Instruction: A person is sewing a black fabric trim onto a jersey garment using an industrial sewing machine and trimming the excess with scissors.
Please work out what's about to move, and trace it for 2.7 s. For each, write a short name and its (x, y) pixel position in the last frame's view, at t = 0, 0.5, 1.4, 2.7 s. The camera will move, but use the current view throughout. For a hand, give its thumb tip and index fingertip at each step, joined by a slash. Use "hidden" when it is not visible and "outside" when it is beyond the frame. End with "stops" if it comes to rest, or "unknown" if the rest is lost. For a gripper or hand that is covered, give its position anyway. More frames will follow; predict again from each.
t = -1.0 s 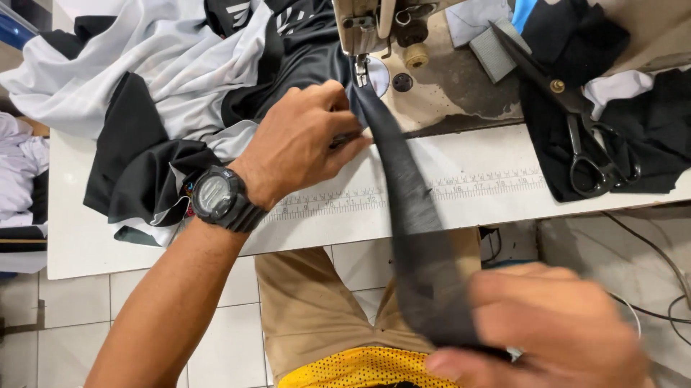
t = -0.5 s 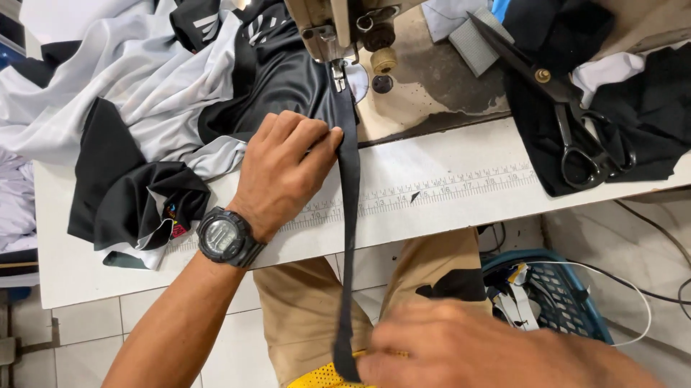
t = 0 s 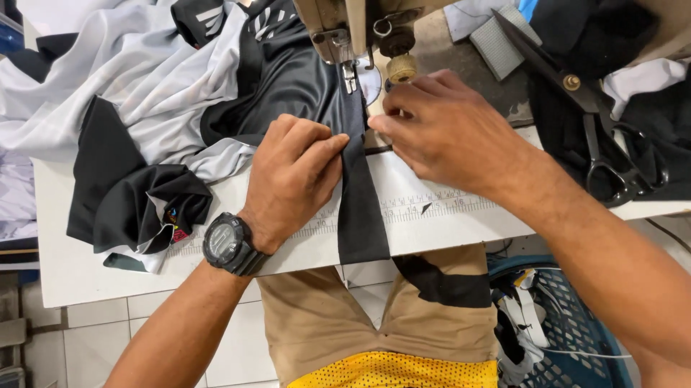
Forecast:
left hand: (339, 143)/(342, 137) (347, 150)/(349, 149) (346, 180)/(351, 145) (336, 147)/(346, 114)
right hand: (393, 136)/(387, 125) (393, 140)/(377, 129) (404, 140)/(366, 129) (395, 114)/(363, 102)

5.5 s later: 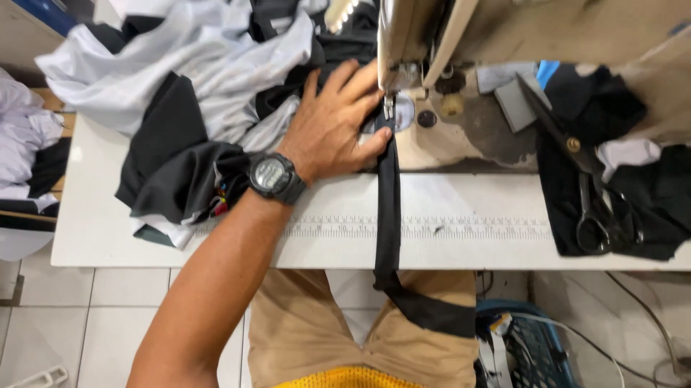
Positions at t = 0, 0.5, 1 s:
black fabric trim strip: (389, 226) (387, 228) (370, 255)
black and white jersey: (216, 92) (218, 94) (232, 106)
left hand: (389, 136)/(378, 100) (379, 123)/(375, 76) (356, 205)/(338, 142)

